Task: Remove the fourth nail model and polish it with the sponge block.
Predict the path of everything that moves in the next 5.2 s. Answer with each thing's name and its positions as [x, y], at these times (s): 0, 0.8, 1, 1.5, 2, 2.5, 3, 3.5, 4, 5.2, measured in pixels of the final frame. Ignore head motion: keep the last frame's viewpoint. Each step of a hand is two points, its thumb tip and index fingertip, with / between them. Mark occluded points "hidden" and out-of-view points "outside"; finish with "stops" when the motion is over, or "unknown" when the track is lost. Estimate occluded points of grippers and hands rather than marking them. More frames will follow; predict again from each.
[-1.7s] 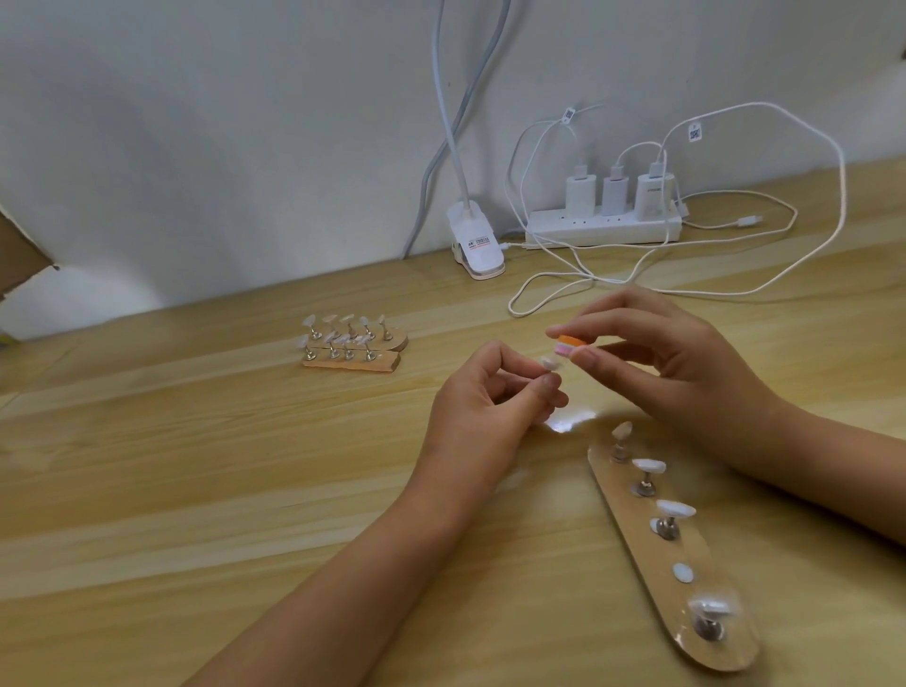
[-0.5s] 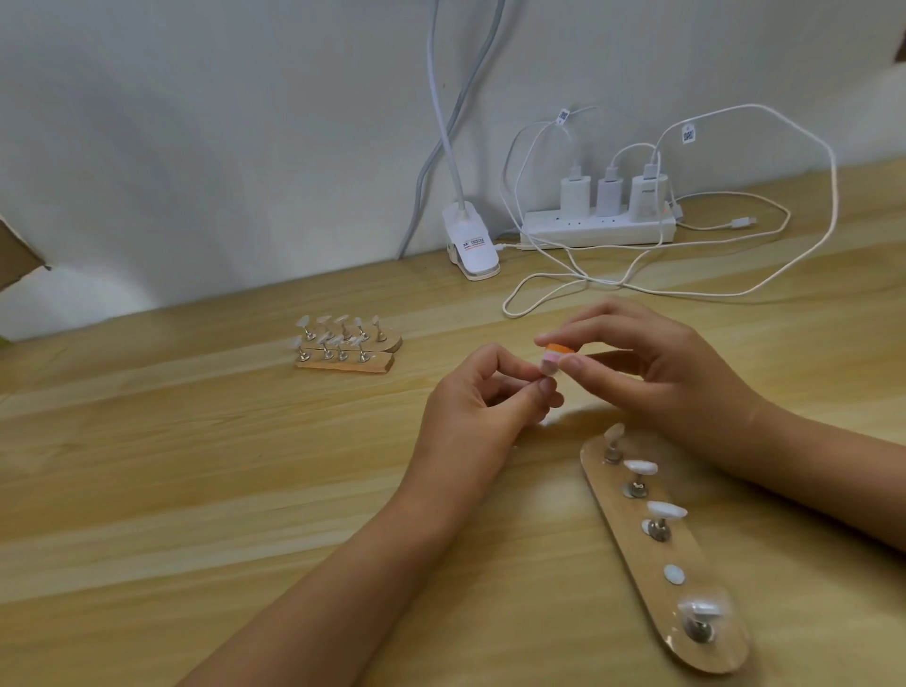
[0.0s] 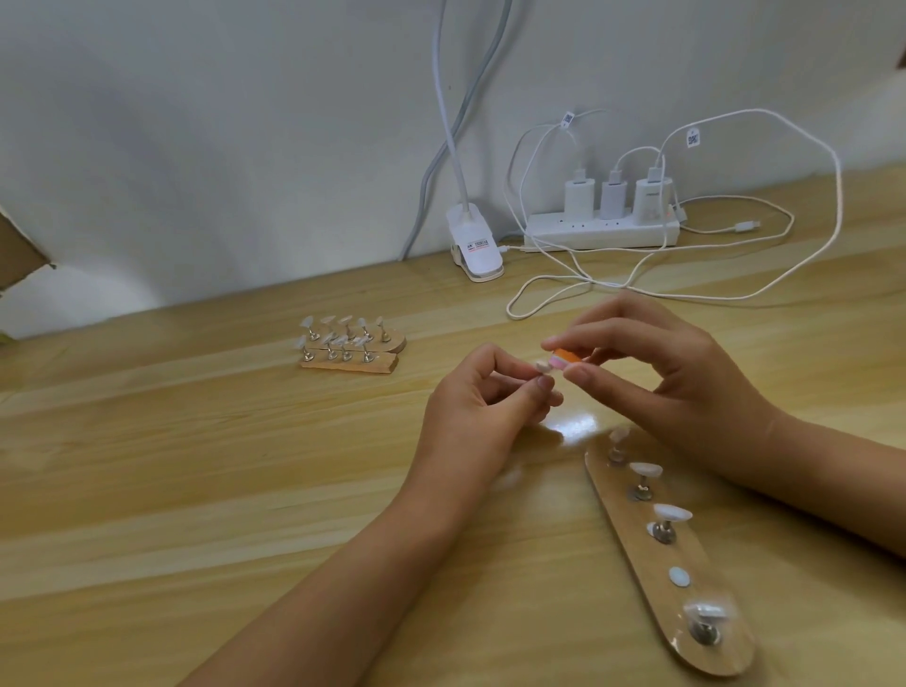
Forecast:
orange and pink sponge block: [563, 358] [581, 337] [581, 332] [581, 333] [592, 318] [619, 291] [595, 293] [588, 325] [574, 364] [579, 366]
nail model on metal stand: [542, 370] [547, 361] [666, 460] [697, 566] [670, 514] stops
nail model on metal stand: [705, 623] [705, 623] [705, 623] [705, 623] [705, 623] [681, 555] [607, 402] [568, 363] [567, 380] [569, 379]
left hand: [550, 377]/[538, 383] [567, 372]/[555, 365] [684, 464]/[664, 454] [694, 561]/[659, 552] [670, 552]/[654, 562] [679, 571]/[691, 529] [607, 425]/[614, 418] [564, 380]/[574, 376] [563, 384]/[575, 387] [566, 390]/[581, 387]
right hand: [566, 364]/[548, 338] [589, 328]/[568, 320] [586, 319]/[569, 316] [591, 317]/[572, 313] [604, 298]/[583, 303] [645, 270]/[609, 274] [624, 272]/[586, 263] [595, 331]/[592, 319] [574, 376]/[573, 348] [580, 370]/[581, 353]

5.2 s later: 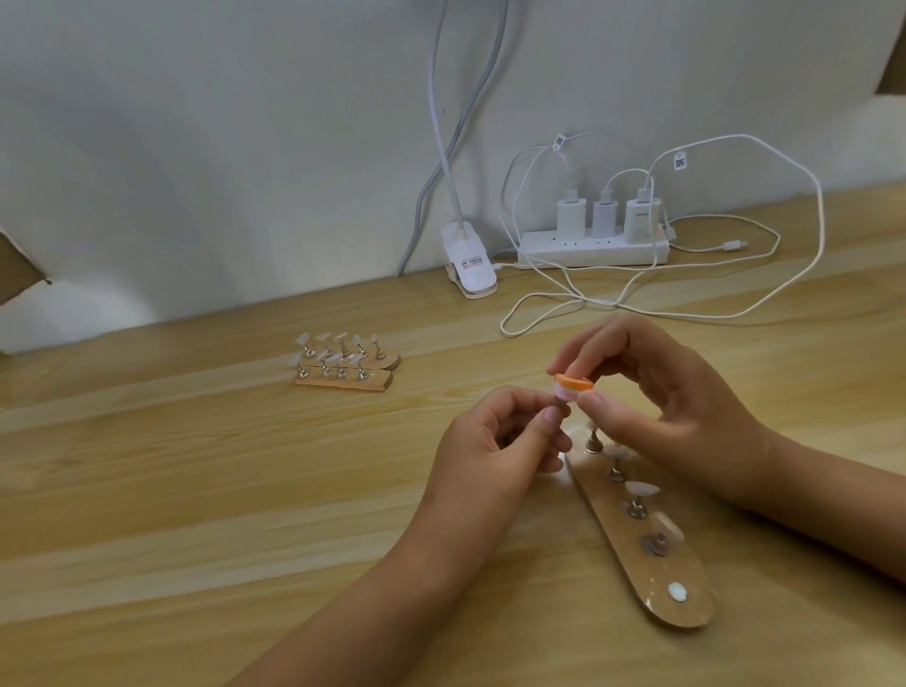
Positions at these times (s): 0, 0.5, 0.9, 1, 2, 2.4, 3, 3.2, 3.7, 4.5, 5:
orange and pink sponge block: [571, 387] [562, 382] [561, 382] [563, 390] [566, 378] [565, 377] [562, 384] [563, 384] [567, 381] [572, 361] [572, 358]
nail model on metal stand: [561, 399] [555, 398] [555, 397] [555, 404] [553, 393] [549, 394] [552, 397] [550, 396] [547, 392] [536, 385] [536, 385]
left hand: [558, 410]/[573, 407] [558, 409]/[572, 408] [561, 411]/[574, 408] [564, 411]/[577, 412] [553, 406]/[564, 408] [550, 405]/[560, 405] [551, 403]/[560, 411] [549, 406]/[557, 412] [544, 402]/[553, 407] [538, 395]/[544, 402] [537, 397]/[544, 402]
right hand: [571, 391]/[573, 373] [562, 399]/[568, 375] [564, 397]/[563, 376] [563, 402]/[557, 379] [558, 396]/[546, 376] [558, 395]/[547, 374] [558, 402]/[545, 382] [555, 399]/[545, 381] [563, 392]/[545, 372] [562, 374]/[552, 354] [561, 378]/[568, 357]

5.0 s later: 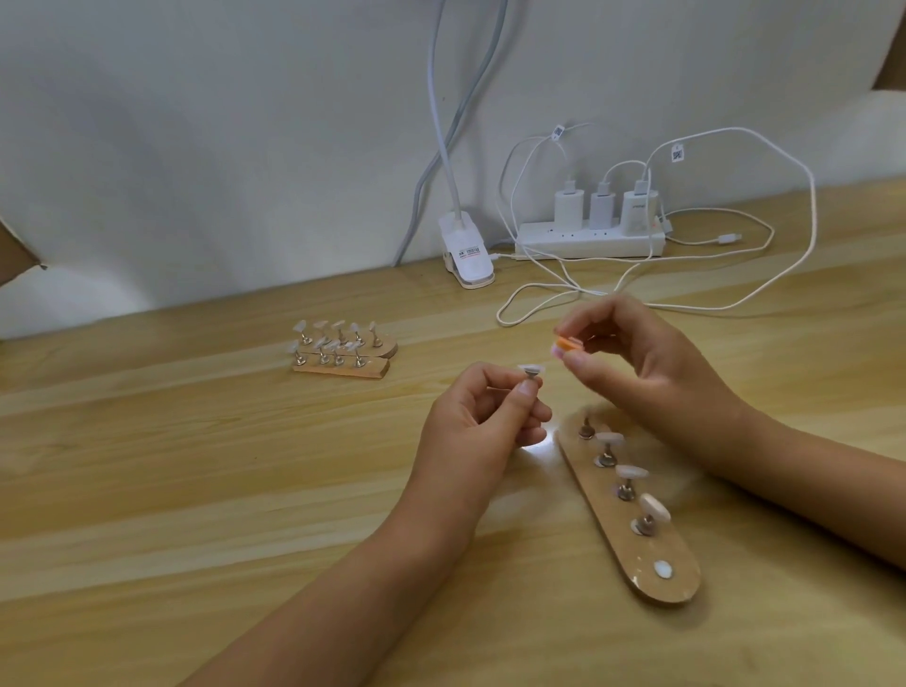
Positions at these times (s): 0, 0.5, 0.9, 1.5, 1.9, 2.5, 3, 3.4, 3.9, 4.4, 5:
orange and pink sponge block: [566, 346] [561, 369] [561, 377] [556, 367] [559, 364] [563, 360] [561, 350] [552, 360] [552, 360] [550, 361] [556, 350]
nail model on metal stand: [531, 373] [548, 382] [545, 384] [546, 381] [539, 375] [534, 373] [544, 373] stops
left hand: [531, 385]/[539, 389] [548, 392]/[555, 394] [545, 390]/[551, 393] [549, 393]/[556, 397] [540, 388]/[546, 392] [532, 383]/[540, 388] [539, 386]/[538, 392] [547, 392]/[544, 398] [545, 390]/[544, 397] [546, 389]/[550, 398] [541, 389]/[539, 398]
right hand: [556, 366]/[563, 345] [562, 376]/[551, 357] [555, 380]/[555, 360] [555, 380]/[553, 361] [552, 381]/[556, 360] [552, 371]/[557, 356] [579, 333]/[547, 327] [572, 351]/[537, 339] [570, 348]/[538, 337] [559, 346]/[534, 340] [565, 341]/[541, 331]

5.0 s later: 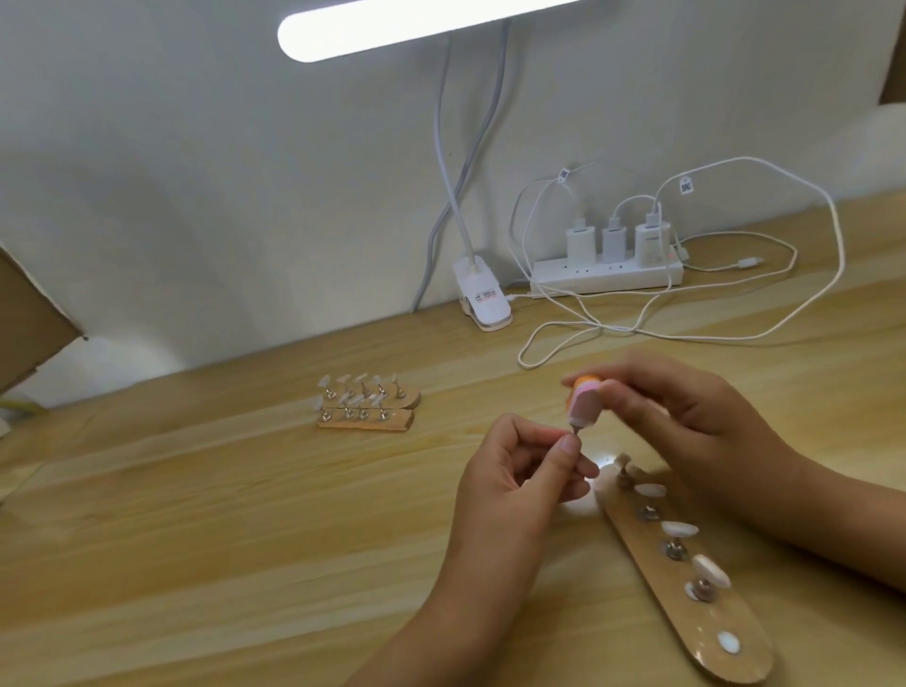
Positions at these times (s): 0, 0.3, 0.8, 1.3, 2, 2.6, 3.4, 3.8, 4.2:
orange and pink sponge block: [585, 399] [591, 395] [586, 399] [582, 408] [617, 372] [597, 438] [589, 396] [581, 408] [581, 406]
nail model on metal stand: [576, 426] [577, 427] [573, 425] [568, 421] [549, 409] [557, 425] [572, 423] stops
left hand: [572, 438]/[571, 449] [572, 437]/[571, 447] [569, 438]/[568, 445] [566, 435]/[566, 442] [548, 425]/[567, 411] [566, 435]/[570, 438] [574, 436]/[574, 435] [575, 433]/[571, 440] [580, 433]/[569, 446]
right hand: [593, 389]/[567, 380] [604, 381]/[574, 368] [594, 397]/[568, 384] [597, 404]/[567, 394] [623, 358]/[604, 362] [589, 445]/[582, 421] [604, 390]/[577, 375] [587, 407]/[568, 389] [592, 406]/[567, 387]

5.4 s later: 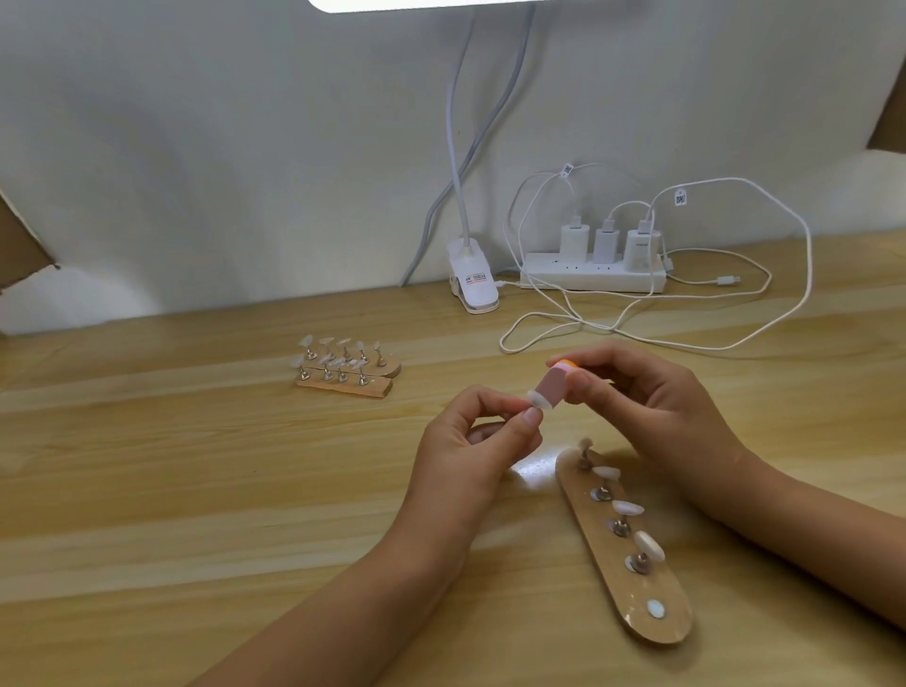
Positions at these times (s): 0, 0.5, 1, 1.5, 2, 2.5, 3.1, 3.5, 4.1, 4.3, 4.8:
orange and pink sponge block: [556, 382] [561, 352] [646, 286] [558, 371] [548, 391] [565, 377] [554, 390] [562, 391] [565, 387] [562, 387] [570, 370]
nail model on metal stand: [538, 402] [526, 392] [520, 388] [524, 394] [529, 401] stops
left hand: [542, 413]/[538, 412] [536, 403]/[529, 391] [532, 405]/[522, 405] [534, 407]/[534, 396] [542, 413]/[540, 410] [540, 412]/[535, 406] [548, 416]/[541, 407] [560, 421]/[540, 416] [542, 417]/[539, 411] stops
right hand: [570, 381]/[549, 367] [594, 343]/[557, 331] [652, 291]/[617, 276] [581, 372]/[565, 359] [548, 402]/[547, 377] [557, 398]/[557, 376] [549, 397]/[549, 380] [559, 393]/[550, 383] [553, 398]/[547, 380] [562, 386]/[543, 371] [567, 388]/[563, 354]

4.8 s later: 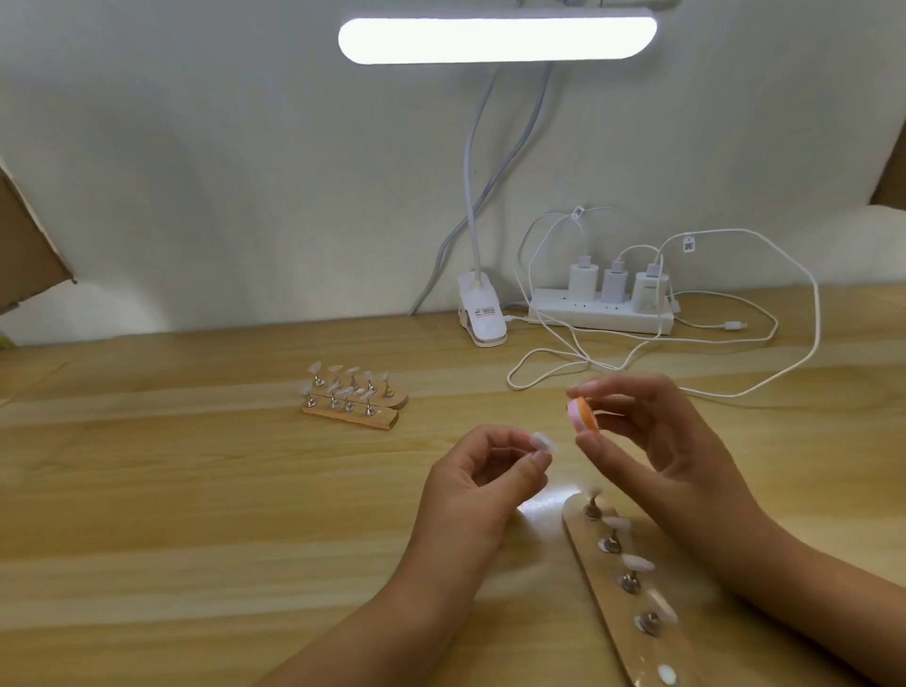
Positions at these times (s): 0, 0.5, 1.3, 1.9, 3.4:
orange and pink sponge block: [582, 416] [577, 424] [558, 450] [574, 426] [593, 406]
nail model on metal stand: [542, 445] [546, 445] [542, 453] [547, 445] [584, 467]
left hand: [552, 458]/[549, 451] [549, 459]/[552, 453] [552, 456]/[555, 452] [547, 454]/[551, 449] [589, 476]/[591, 476]
right hand: [578, 434]/[575, 400] [572, 438]/[568, 413] [559, 459]/[550, 429] [565, 436]/[556, 416] [582, 419]/[586, 401]

